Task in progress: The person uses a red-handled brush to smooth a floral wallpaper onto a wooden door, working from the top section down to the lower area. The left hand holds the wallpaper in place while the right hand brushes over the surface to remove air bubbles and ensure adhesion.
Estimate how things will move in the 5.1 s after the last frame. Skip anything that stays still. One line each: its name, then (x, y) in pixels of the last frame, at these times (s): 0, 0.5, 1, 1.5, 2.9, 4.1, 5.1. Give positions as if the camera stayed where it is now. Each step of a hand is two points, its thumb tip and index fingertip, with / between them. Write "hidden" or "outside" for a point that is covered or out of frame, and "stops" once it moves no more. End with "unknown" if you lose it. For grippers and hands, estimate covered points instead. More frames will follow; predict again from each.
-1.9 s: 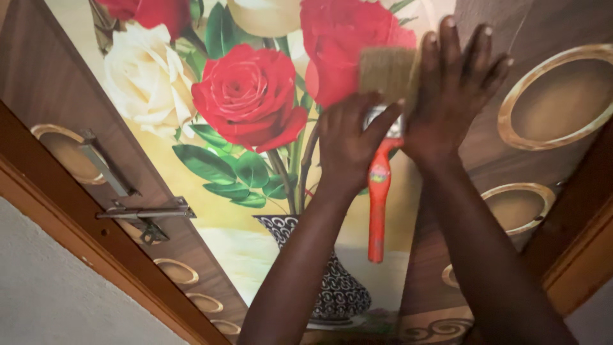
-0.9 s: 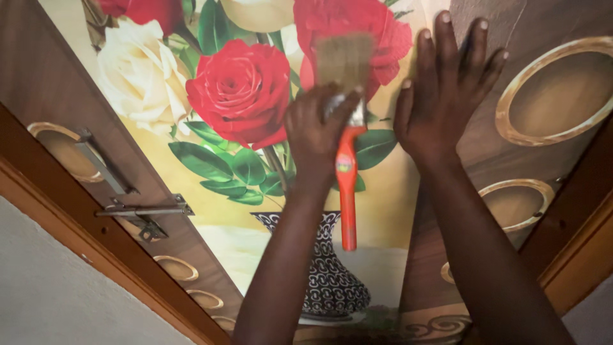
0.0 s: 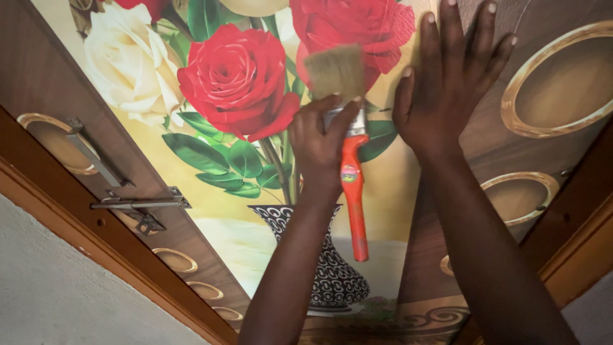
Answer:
red-handled paintbrush: (350, 147) (350, 160) (322, 138) (357, 170) (376, 124) (280, 194) (274, 151)
left hand: (357, 126)/(358, 99) (355, 142)/(362, 116) (323, 109)/(329, 88) (372, 156)/(369, 128) (394, 110)/(392, 73) (280, 173)/(268, 141) (218, 140)/(197, 106)
right hand: (408, 64)/(430, 11) (407, 65)/(428, 14) (409, 65)/(430, 13) (422, 62)/(440, 13) (413, 67)/(424, 25) (258, 210)/(269, 191) (262, 139)/(281, 129)

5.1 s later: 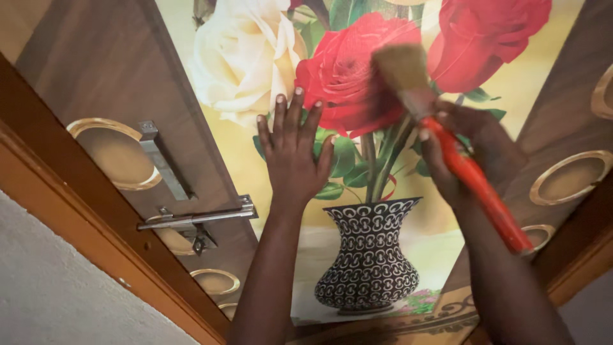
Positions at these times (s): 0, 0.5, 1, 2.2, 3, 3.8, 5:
red-handled paintbrush: (443, 139) (417, 139) (424, 127) (358, 144) (350, 177) (391, 179) (350, 188)
left hand: (331, 138)/(317, 102) (326, 143)/(316, 107) (323, 143)/(313, 107) (321, 142)/(273, 110) stops
right hand: (429, 128)/(449, 116) (395, 127)/(409, 102) (403, 115)/(422, 93) (335, 131)/(346, 113) (326, 164)/(336, 144) (372, 157)/(383, 141) (328, 180)/(337, 162)

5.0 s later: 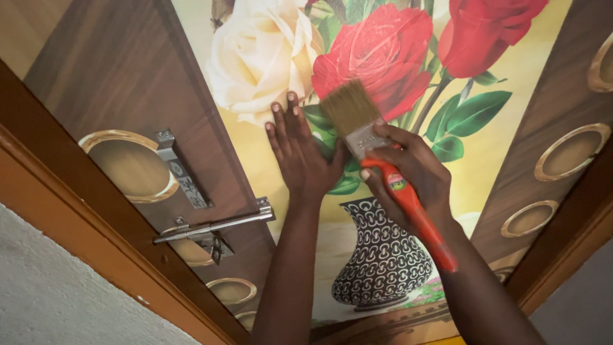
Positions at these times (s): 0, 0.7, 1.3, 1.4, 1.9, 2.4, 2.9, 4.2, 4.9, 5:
red-handled paintbrush: (387, 172) (389, 139) (388, 172) (397, 176) (399, 139) (390, 131) (400, 117) (398, 140) (409, 148) (413, 146)
left hand: (344, 136)/(296, 105) (340, 133)/(293, 104) (339, 136)/(296, 103) (339, 135)/(295, 103) (341, 135)/(297, 105) (339, 136)/(299, 103) (337, 135)/(300, 102) (336, 135)/(300, 104) (341, 194)/(311, 159) (343, 212)/(314, 177)
right hand: (363, 168)/(372, 147) (370, 134)/(378, 117) (371, 166)/(381, 151) (382, 168)/(388, 154) (373, 136)/(386, 117) (370, 123)/(383, 105) (381, 112)/(393, 94) (381, 129)/(395, 121) (386, 138)/(403, 126) (394, 144)/(411, 127)

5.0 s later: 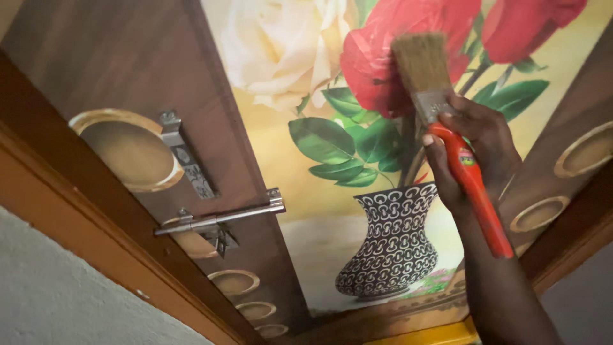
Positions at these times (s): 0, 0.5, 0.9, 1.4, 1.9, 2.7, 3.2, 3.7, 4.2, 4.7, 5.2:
red-handled paintbrush: (454, 144) (421, 176) (446, 187) (430, 192) (432, 170) (477, 148) (451, 183) (467, 183) (488, 188) (482, 183) (489, 178)
left hand: (375, 216)/(348, 177) (401, 271)/(378, 225) (363, 194)/(336, 153) (359, 191)/(339, 159) (379, 174)/(345, 143) unknown
right hand: (432, 140)/(454, 122) (396, 168)/(413, 151) (423, 172)/(437, 157) (405, 184)/(419, 168) (403, 161)/(425, 144) (455, 135)/(476, 121) (421, 178)/(436, 158) (447, 170)/(459, 158) (464, 175)/(479, 163) (458, 174)/(473, 160) (466, 165)/(479, 155)

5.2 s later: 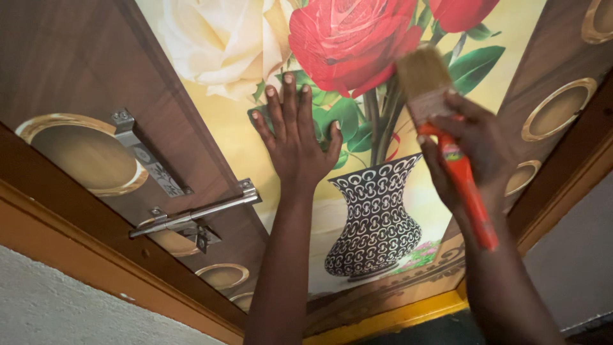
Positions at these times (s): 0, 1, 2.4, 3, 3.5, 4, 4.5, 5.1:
red-handled paintbrush: (445, 144) (455, 138) (443, 142) (402, 162) (424, 150) (423, 141) (399, 157) (448, 124)
right hand: (424, 133)/(434, 123) (429, 125)/(455, 98) (420, 131)/(438, 115) (379, 155)/(391, 135) (402, 141)/(413, 123) (402, 131)/(416, 119) (376, 148)/(386, 132) (426, 115)/(446, 100)

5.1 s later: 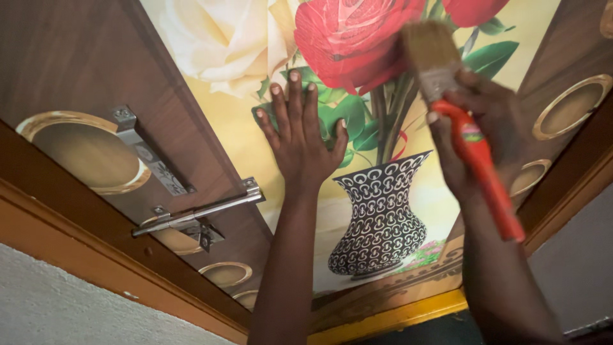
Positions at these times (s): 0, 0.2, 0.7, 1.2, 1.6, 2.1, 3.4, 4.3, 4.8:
red-handled paintbrush: (460, 123) (450, 139) (388, 157) (428, 135) (438, 113) (390, 150) (418, 122) (436, 105) (413, 113)
right hand: (436, 113)/(458, 97) (415, 128)/(430, 110) (364, 151)/(375, 131) (404, 126)/(420, 113) (419, 104)/(436, 87) (360, 143)/(373, 120) (394, 114)/(416, 95) (412, 91)/(433, 74) (395, 106)/(408, 86)

